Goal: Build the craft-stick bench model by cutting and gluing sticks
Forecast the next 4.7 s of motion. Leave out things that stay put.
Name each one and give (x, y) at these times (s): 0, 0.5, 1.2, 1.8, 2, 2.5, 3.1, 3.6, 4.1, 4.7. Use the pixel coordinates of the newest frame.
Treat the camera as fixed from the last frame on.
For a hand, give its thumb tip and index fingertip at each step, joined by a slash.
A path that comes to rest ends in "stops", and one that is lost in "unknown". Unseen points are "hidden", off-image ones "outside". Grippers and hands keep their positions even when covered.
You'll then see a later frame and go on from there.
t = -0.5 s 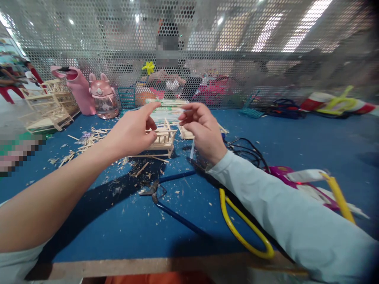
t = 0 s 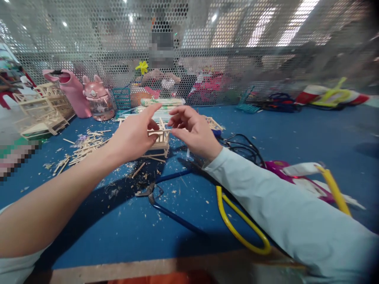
left hand: (156, 135)/(163, 106) (159, 134)/(165, 103) (144, 125)/(152, 103) (149, 136)/(156, 108) (149, 136)/(156, 108) (148, 136)/(155, 108) (147, 138)/(156, 108) (100, 121)/(105, 123) (102, 115)/(111, 116) (111, 137)/(118, 133)
right hand: (172, 132)/(171, 116) (164, 135)/(166, 122) (174, 133)/(169, 119) (160, 135)/(161, 135) (160, 135)/(160, 137) (160, 135)/(161, 135) (162, 137)/(162, 132) (179, 122)/(181, 116) (165, 133)/(165, 124) (176, 132)/(178, 114)

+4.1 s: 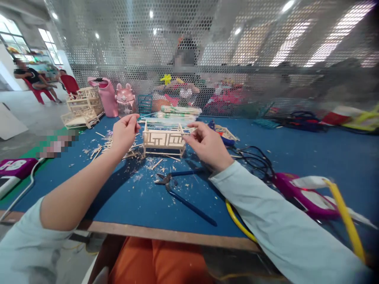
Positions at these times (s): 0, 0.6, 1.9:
left hand: (135, 116)/(140, 117) (138, 134)/(143, 132) (145, 138)/(152, 135)
right hand: (184, 136)/(185, 129) (193, 137)/(196, 121) (193, 143)/(194, 147)

